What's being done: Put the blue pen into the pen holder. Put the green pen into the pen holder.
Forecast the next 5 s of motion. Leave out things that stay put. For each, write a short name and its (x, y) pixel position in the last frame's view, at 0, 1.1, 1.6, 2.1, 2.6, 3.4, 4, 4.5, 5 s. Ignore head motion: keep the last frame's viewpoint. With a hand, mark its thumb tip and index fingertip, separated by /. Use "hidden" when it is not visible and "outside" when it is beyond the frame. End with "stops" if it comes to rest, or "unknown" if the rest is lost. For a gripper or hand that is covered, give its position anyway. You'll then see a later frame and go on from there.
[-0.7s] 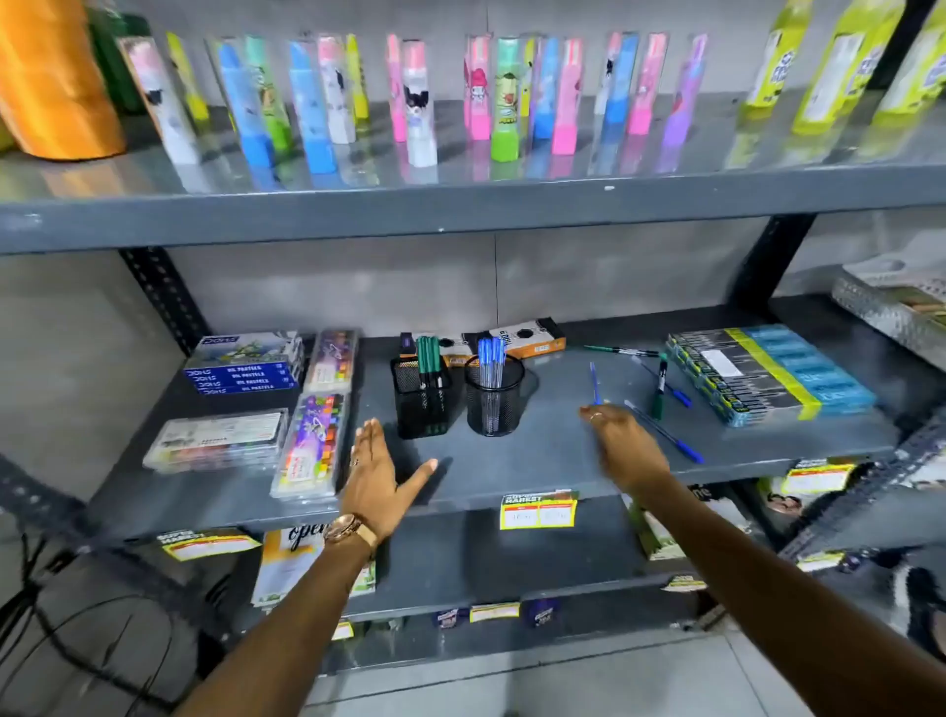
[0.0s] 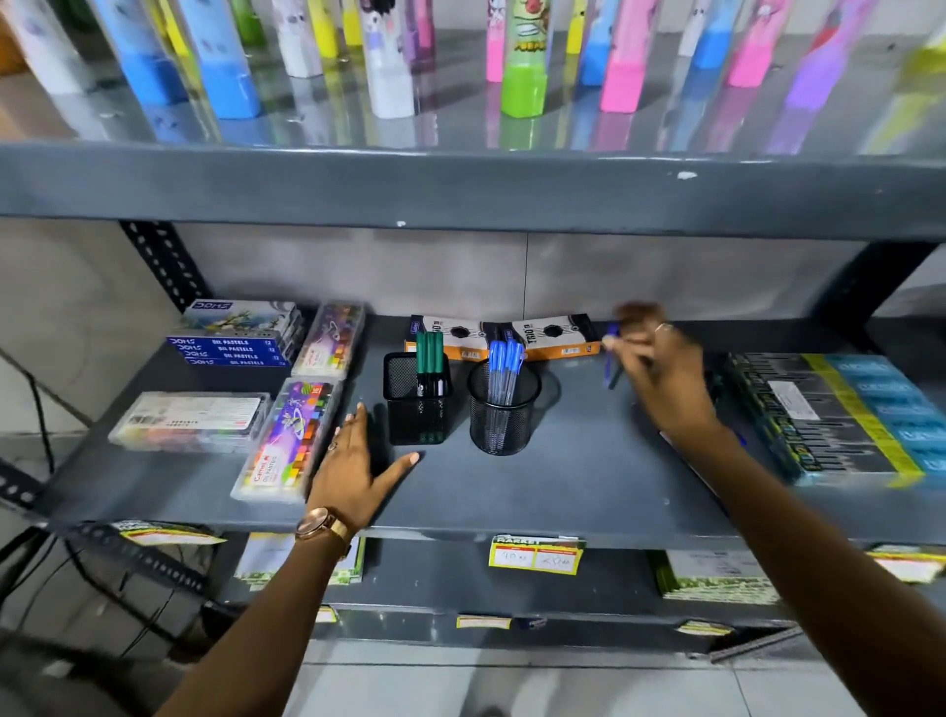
blue ballpoint pen: (692, 467) (692, 467) (693, 466) (690, 456) (563, 343) hidden hidden hidden hidden
green pen: (696, 422) (696, 422) (696, 422) (696, 422) (696, 422) (696, 422) (688, 392) (448, 314) (406, 362)
right hand: (611, 336)/(607, 322) (575, 385)/(588, 355) (712, 502)/(764, 488) (714, 460)/(724, 451) (589, 317)/(612, 296) (655, 414)/(710, 413) (714, 394)/(733, 409) (471, 282)/(483, 261) (406, 348)/(409, 327)

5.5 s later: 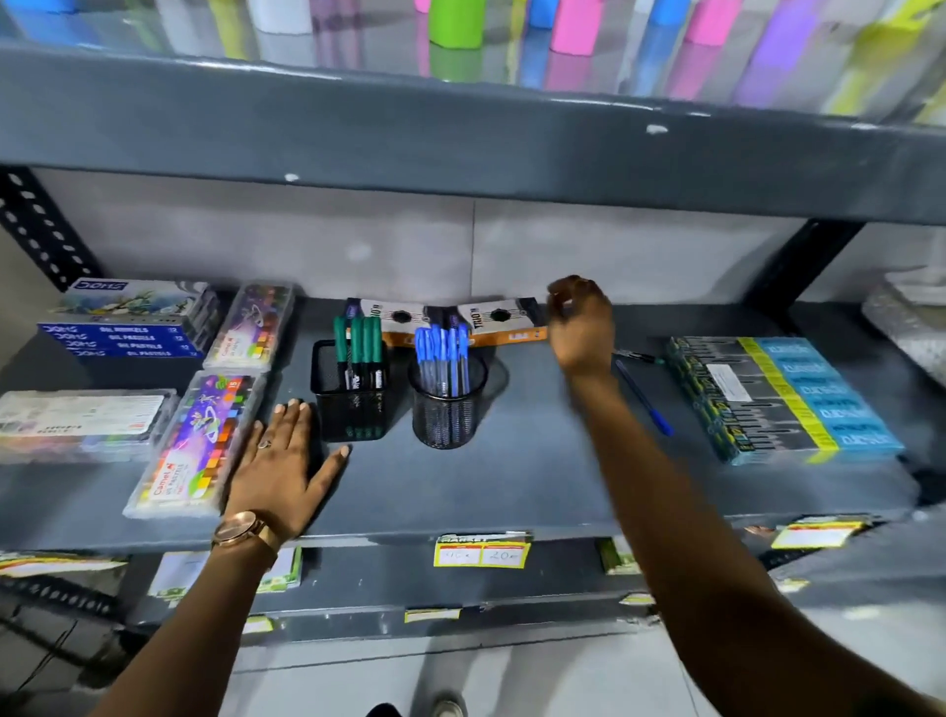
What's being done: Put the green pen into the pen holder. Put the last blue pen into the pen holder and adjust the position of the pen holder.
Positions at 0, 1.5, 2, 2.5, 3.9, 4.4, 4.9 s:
blue ballpoint pen: (643, 399) (643, 399) (643, 399) (638, 385) (461, 365) hidden hidden
green pen: (633, 355) (315, 339) hidden hidden hidden hidden hidden
left hand: (343, 447)/(302, 402) (340, 444)/(298, 400) (342, 445)/(301, 399) (344, 451)/(308, 408) (339, 450)/(306, 402) (357, 449)/(289, 405) (394, 422)/(332, 392)
right hand: (553, 299)/(548, 296) (310, 331)/(318, 300) (346, 325)/(356, 303) (627, 391)/(645, 387) (454, 349)/(464, 324) (420, 435)/(497, 381) (411, 435)/(476, 391)

